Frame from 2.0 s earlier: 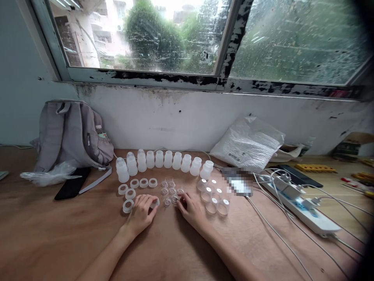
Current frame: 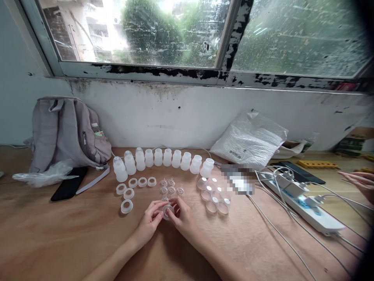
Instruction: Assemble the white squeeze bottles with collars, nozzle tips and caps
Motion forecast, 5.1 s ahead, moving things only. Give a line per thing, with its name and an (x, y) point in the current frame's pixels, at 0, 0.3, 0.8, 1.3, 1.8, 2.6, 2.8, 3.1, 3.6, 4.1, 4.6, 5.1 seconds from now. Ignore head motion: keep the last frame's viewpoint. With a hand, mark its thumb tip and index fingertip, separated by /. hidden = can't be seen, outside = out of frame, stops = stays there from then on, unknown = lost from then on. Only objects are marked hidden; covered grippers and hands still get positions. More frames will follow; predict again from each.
white screw collar: (167, 212) (166, 213) (166, 213) (167, 215) (169, 214) (161, 211) (159, 211) (159, 210) (163, 205) (172, 197) (175, 195) (176, 191)
clear nozzle tip: (168, 210) (167, 211) (167, 212) (168, 214) (169, 213) (165, 212) (164, 211) (164, 209) (168, 205) (177, 197) (179, 196) (181, 192)
white squeeze bottle: (149, 158) (149, 158) (149, 158) (149, 158) (149, 158) (149, 158) (149, 158) (149, 158) (149, 158) (150, 156) (153, 167) (149, 195)
left hand: (165, 211)/(169, 203) (165, 212)/(169, 208) (163, 220)/(168, 211) (164, 221)/(168, 212) (166, 216)/(169, 212) (160, 205)/(164, 205) (163, 210)/(165, 206) (165, 213)/(165, 208) (154, 201)/(161, 198) (154, 160)/(149, 152) (157, 168)/(154, 167) (154, 196)/(148, 193)
right hand: (169, 210)/(168, 205) (170, 210)/(168, 209) (173, 214)/(172, 212) (172, 214)/(171, 211) (171, 214)/(170, 213) (168, 207)/(168, 217) (167, 208)/(170, 217) (168, 208)/(171, 217) (172, 205)/(174, 210) (181, 198)/(181, 202) (184, 196)/(183, 201) (184, 194)/(184, 199)

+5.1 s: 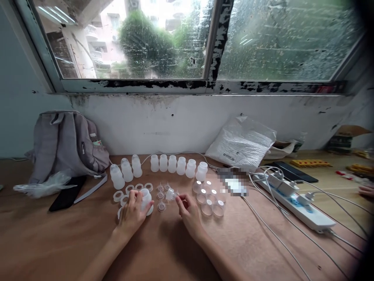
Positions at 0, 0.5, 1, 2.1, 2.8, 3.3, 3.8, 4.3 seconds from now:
white screw collar: (170, 195) (167, 199) (164, 205) (162, 208) (164, 208) (167, 208) (170, 216) (171, 216)
clear nozzle tip: (175, 196) (171, 199) (169, 204) (167, 207) (169, 205) (170, 203) (174, 212) (174, 211)
white squeeze bottle: (145, 201) (145, 204) (152, 211) (150, 214) (152, 215) (155, 227) (157, 236) (159, 237)
left hand: (149, 201)/(144, 199) (152, 208)/(145, 193) (155, 217)/(156, 200) (154, 221)/(156, 201) (158, 222)/(160, 207) (158, 216)/(168, 224) (167, 240)/(172, 228) (169, 243)/(173, 230)
right hand: (178, 198)/(178, 203) (175, 198)/(175, 201) (173, 201)/(173, 203) (171, 204)/(170, 205) (171, 204)/(170, 205) (170, 212)/(163, 203) (165, 216)/(165, 216) (166, 218)/(165, 216)

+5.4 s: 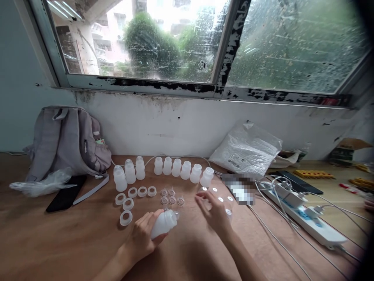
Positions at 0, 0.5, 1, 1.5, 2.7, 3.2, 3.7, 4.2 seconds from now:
white screw collar: (171, 219) (170, 217) (168, 215) (170, 217) (172, 220) (172, 226) (171, 220) (176, 208)
clear nozzle tip: (176, 215) (175, 213) (173, 211) (175, 215) (178, 217) (178, 223) (177, 217) (182, 207)
white squeeze bottle: (161, 226) (159, 225) (158, 223) (159, 224) (160, 227) (161, 233) (161, 227) (163, 212)
clear dome cap: hidden (196, 220) (184, 201) (177, 213) (179, 216) (180, 222) (178, 217) (182, 208)
left hand: (164, 234)/(164, 212) (164, 232)/(163, 211) (161, 229)/(160, 208) (163, 231)/(163, 210) (164, 237)/(164, 213) (164, 240)/(165, 217) (163, 233)/(164, 212) (153, 219)/(156, 205)
right hand: (197, 199)/(197, 198) (197, 215)/(196, 213) (192, 204)/(189, 196) (183, 214)/(182, 212) (180, 223)/(177, 210) (179, 232)/(177, 218) (177, 223)/(174, 212) (184, 207)/(182, 201)

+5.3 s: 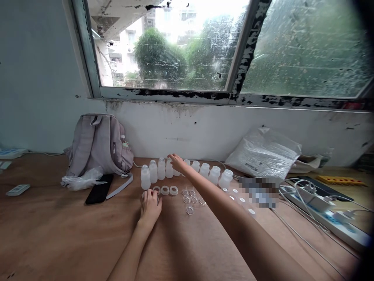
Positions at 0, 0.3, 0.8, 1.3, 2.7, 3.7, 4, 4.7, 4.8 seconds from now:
white screw collar: hidden hidden hidden (176, 220) (189, 218) (194, 218) (193, 219) (190, 218) (189, 218)
clear nozzle tip: (189, 210) (189, 210) (189, 210) (190, 210) (193, 217) (193, 218) (192, 220) (189, 219) (188, 219)
left hand: (160, 198)/(159, 195) (161, 203)/(160, 199) (174, 207)/(174, 202) (182, 223)/(182, 216) (194, 225)/(190, 211) (194, 219)/(194, 212) (194, 220)/(194, 214) (190, 218)/(190, 215) (189, 217)/(189, 215)
right hand: (173, 162)/(168, 158) (172, 162)/(169, 157) (194, 188)/(190, 188) (196, 213)/(192, 209) (197, 216)/(194, 208) (193, 215)/(197, 213) (193, 217)/(196, 216) (192, 215)/(193, 216) (192, 213)/(193, 216)

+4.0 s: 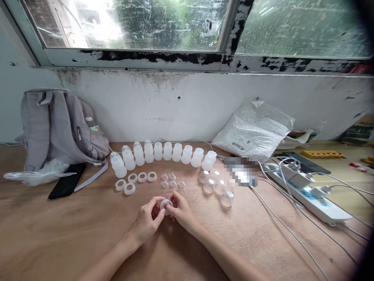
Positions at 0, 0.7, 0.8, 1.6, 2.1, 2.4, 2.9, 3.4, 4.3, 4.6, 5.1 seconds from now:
white screw collar: (166, 207) (162, 205) (161, 206) (163, 207) (163, 209) (163, 207) (162, 205) (162, 208) (155, 202) (153, 208) (149, 199)
clear nozzle tip: (167, 206) (163, 205) (162, 206) (164, 207) (164, 208) (164, 207) (162, 205) (162, 206) (158, 206) (156, 209) (154, 200)
left hand: (164, 210)/(166, 202) (160, 207)/(161, 204) (159, 206)/(160, 204) (161, 207)/(162, 205) (161, 209)/(163, 207) (162, 208)/(162, 206) (160, 208)/(161, 204) (161, 203)/(162, 205) (158, 199)/(159, 206) (154, 197)/(157, 214) (148, 191)/(158, 196)
right hand: (166, 204)/(169, 203) (163, 204)/(165, 204) (163, 202)/(165, 204) (162, 203)/(166, 205) (161, 204)/(165, 206) (161, 204)/(165, 205) (161, 207)/(163, 203) (162, 202)/(164, 205) (161, 206)/(162, 213) (161, 210)/(161, 219) (169, 196)/(165, 202)

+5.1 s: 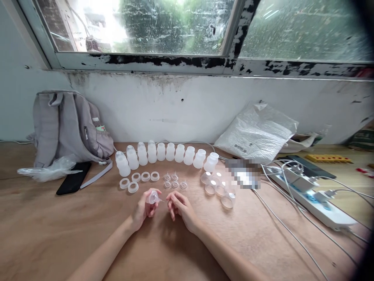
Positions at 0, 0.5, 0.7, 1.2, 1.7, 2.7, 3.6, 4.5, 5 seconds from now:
white screw collar: (153, 197) (147, 192) (145, 193) (152, 192) (151, 190) (158, 195) stops
clear nozzle tip: (157, 199) (147, 189) (145, 188) (147, 189) (147, 188) (153, 194) stops
white squeeze bottle: (161, 151) (161, 151) (161, 151) (161, 157) (169, 195) (173, 198) (172, 204) (173, 207) (175, 207)
left hand: (152, 189)/(160, 195) (148, 190)/(147, 185) (147, 188)/(149, 183) (150, 187)/(148, 186) (148, 185)/(147, 184) (156, 189)/(155, 193) (156, 191)/(155, 193) (153, 191)/(152, 186) (156, 193)/(153, 187)
right hand: (172, 194)/(168, 200) (167, 162)/(165, 153) (162, 153)/(162, 146) (162, 156)/(164, 156) (170, 195)/(173, 181) (175, 205)/(170, 191) (171, 207)/(169, 199) (173, 197)/(169, 201) (175, 197)/(169, 200)

